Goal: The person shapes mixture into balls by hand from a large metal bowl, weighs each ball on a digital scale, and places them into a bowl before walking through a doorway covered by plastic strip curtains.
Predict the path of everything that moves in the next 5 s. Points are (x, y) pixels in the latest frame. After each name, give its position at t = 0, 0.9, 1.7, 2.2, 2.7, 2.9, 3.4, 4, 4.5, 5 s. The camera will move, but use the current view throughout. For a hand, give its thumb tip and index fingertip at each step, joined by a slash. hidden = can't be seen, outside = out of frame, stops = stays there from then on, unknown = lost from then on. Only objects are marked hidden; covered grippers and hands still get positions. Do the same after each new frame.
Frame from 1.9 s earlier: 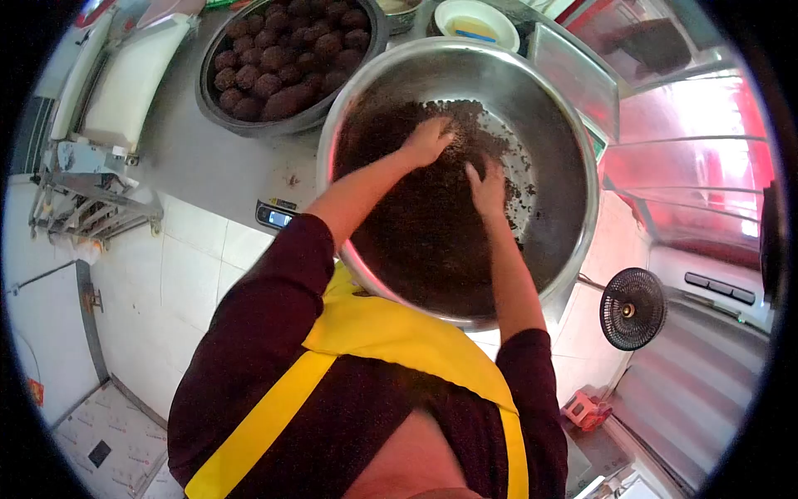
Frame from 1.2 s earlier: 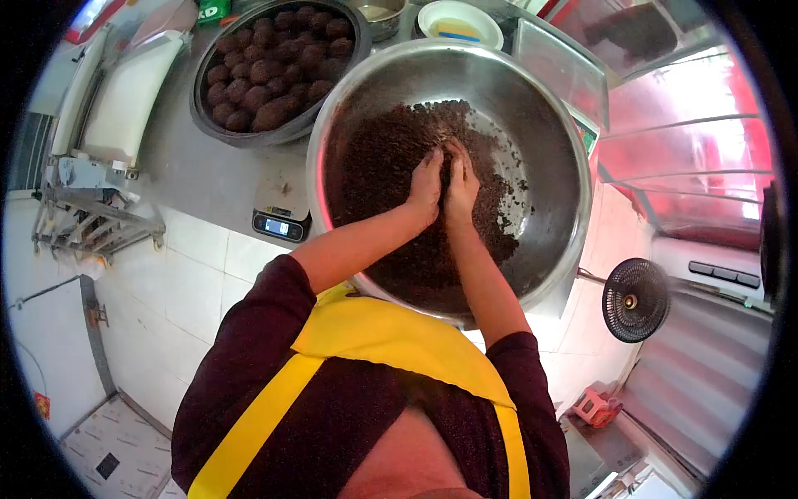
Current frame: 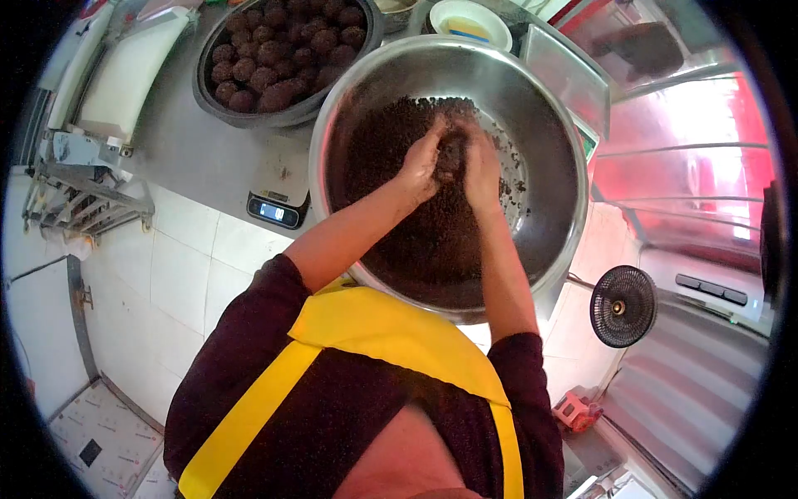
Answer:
dark brown mixture ball: (450, 155) (446, 166) (454, 152) (459, 156) (447, 152) (448, 144) (447, 143) (473, 143) (468, 164) (444, 156)
left hand: (441, 114)/(459, 125) (443, 130)/(457, 144) (441, 122)/(458, 136) (449, 125)/(466, 143) (439, 118)/(456, 133) (434, 106)/(463, 123) (437, 104)/(454, 125) (439, 102)/(458, 128) (451, 177)/(480, 142) (441, 175)/(447, 136)
right hand: (469, 139)/(462, 125) (444, 152)/(446, 140) (448, 151)/(449, 131) (454, 147)/(455, 132) (443, 142)/(445, 130) (442, 141)/(455, 115) (433, 149)/(451, 119) (460, 150)/(479, 122) (489, 152)/(468, 156) (484, 155)/(469, 166)

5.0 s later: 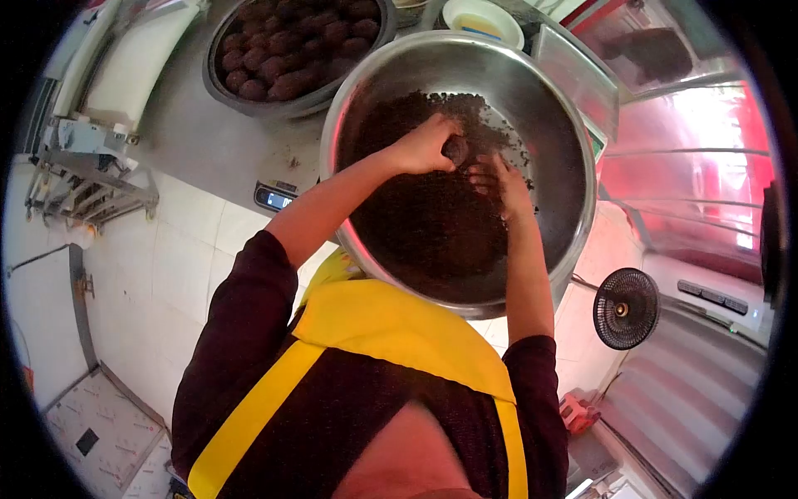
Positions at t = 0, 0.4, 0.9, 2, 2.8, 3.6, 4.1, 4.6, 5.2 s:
dark brown mixture ball: (455, 150) (403, 115) (288, 160) (280, 162) (280, 43) hidden hidden hidden hidden
left hand: (452, 168)/(459, 130) (403, 136)/(408, 88) (290, 173)/(284, 142) (271, 155)/(261, 133) (297, 46)/(291, 41) (237, 140)/(236, 137) (260, 167)/(256, 164) (429, 110)/(433, 125) (427, 93)/(447, 110)
right hand: (495, 150)/(479, 160) (487, 149)/(476, 156) (470, 150)/(462, 155) (477, 164)/(471, 168) (480, 170)/(473, 173) (484, 174)/(477, 177) (480, 172)/(474, 175) (473, 160)/(481, 144) (438, 140)/(445, 118)

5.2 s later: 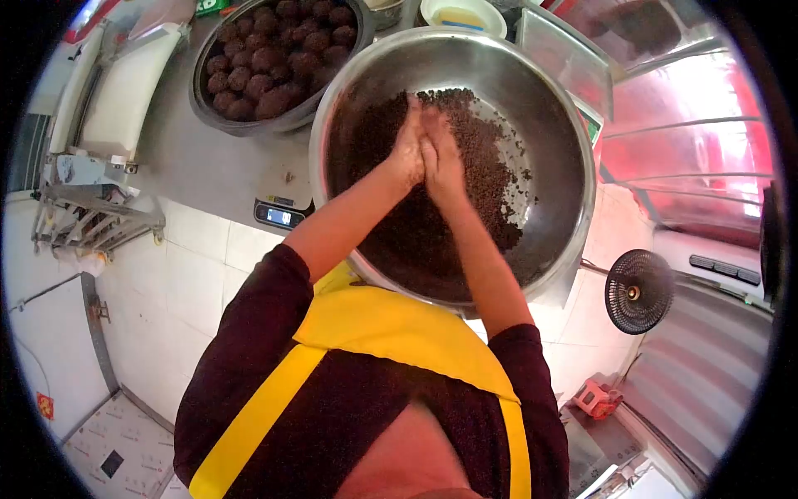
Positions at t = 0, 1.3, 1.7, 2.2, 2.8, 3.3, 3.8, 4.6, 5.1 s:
dark brown mixture ball: hidden hidden hidden hidden hidden hidden (443, 175) (446, 152) (444, 149)
left hand: (408, 94)/(433, 108) (443, 96)/(465, 121) (465, 84)/(458, 93) (398, 89)/(389, 69) (400, 149)/(394, 122) (401, 209)/(418, 168) (442, 168)/(437, 160) (433, 125)/(455, 133) (427, 109)/(426, 130)
right hand: (424, 141)/(429, 118) (483, 131)/(492, 117) (447, 127)/(467, 105) (475, 94)/(495, 100) (486, 145)/(488, 140) (456, 236)/(468, 195) (452, 168)/(449, 158) (444, 144)/(440, 132) (475, 146)/(460, 131)

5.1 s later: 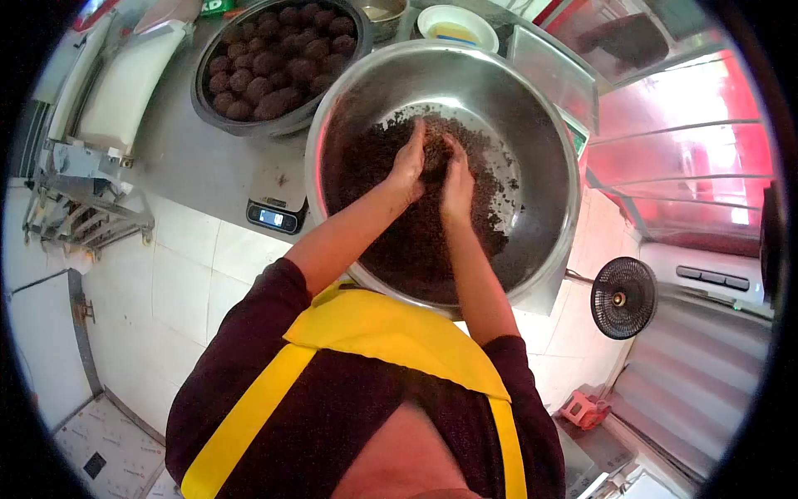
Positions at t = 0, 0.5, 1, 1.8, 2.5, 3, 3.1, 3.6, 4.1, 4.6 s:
left hand: (420, 117)/(418, 138) (434, 125)/(441, 145) (434, 120)/(446, 139) (436, 128)/(449, 146) (422, 121)/(441, 142) (435, 121)/(443, 142) (439, 127)/(453, 143) (445, 125)/(451, 131) (435, 123)/(450, 140) (425, 123)/(431, 134)
right hand: (465, 151)/(451, 138) (437, 150)/(434, 135) (434, 149)/(435, 141) (437, 155)/(436, 144) (430, 147)/(438, 133) (433, 153)/(441, 135) (434, 155)/(443, 138) (429, 168)/(449, 130) (446, 163)/(451, 147) (454, 158)/(460, 153)

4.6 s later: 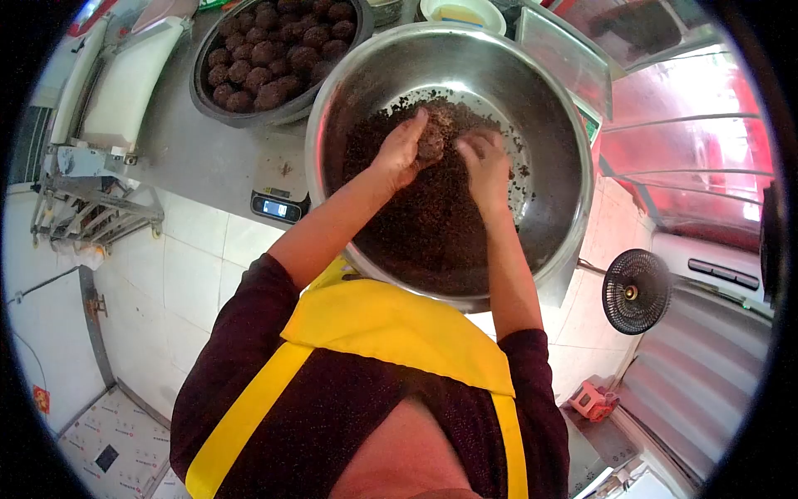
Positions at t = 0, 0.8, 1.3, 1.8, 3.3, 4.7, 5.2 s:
dark brown mixture ball: (430, 142) (435, 146) (438, 147) (451, 133) (266, 169) (280, 170) (306, 157)
left hand: (427, 107)/(435, 119) (432, 113)/(443, 131) (431, 108)/(454, 127) (425, 99)/(454, 119) (270, 184)/(264, 154) (277, 175)/(270, 144) (283, 150)/(318, 134)
right hand: (459, 144)/(466, 139) (460, 147)/(460, 141) (435, 143)/(436, 130) (441, 150)/(461, 112) (478, 157)/(472, 153) (477, 164)/(484, 150) (424, 167)/(424, 150)

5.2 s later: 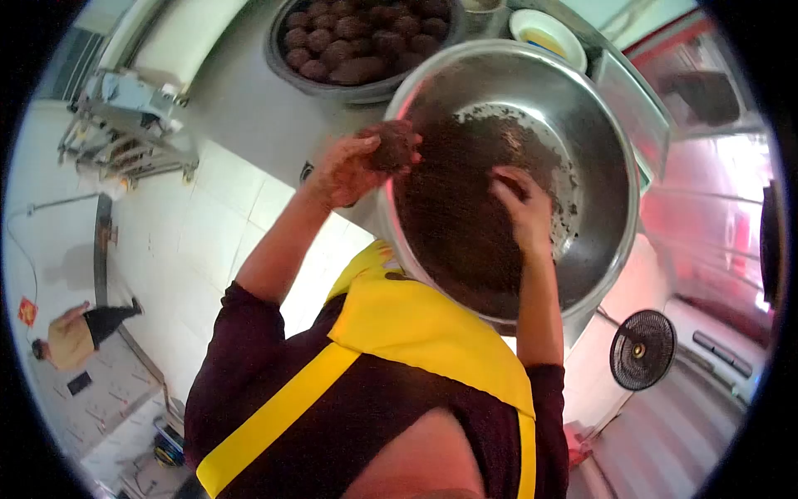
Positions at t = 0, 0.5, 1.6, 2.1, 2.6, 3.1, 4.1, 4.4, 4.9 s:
dark brown mixture ball: (391, 146) (471, 176) (474, 188) (493, 199) (509, 174) (516, 161) (485, 85) (371, 2) hidden
left hand: (373, 132)/(406, 126) (479, 160)/(480, 162) (481, 162)/(486, 177) (504, 162)/(508, 185) (509, 140)/(524, 154) (503, 117)/(526, 127) (476, 56)/(488, 66) outside (460, 45)/(464, 56)
right hand: (499, 186)/(501, 170) (484, 190)/(492, 173) (505, 193)/(510, 185) (492, 190)/(496, 170) (510, 165)/(515, 141) (508, 159)/(520, 138) (550, 137)/(551, 131) (547, 171)/(540, 165) (544, 202)/(547, 204)

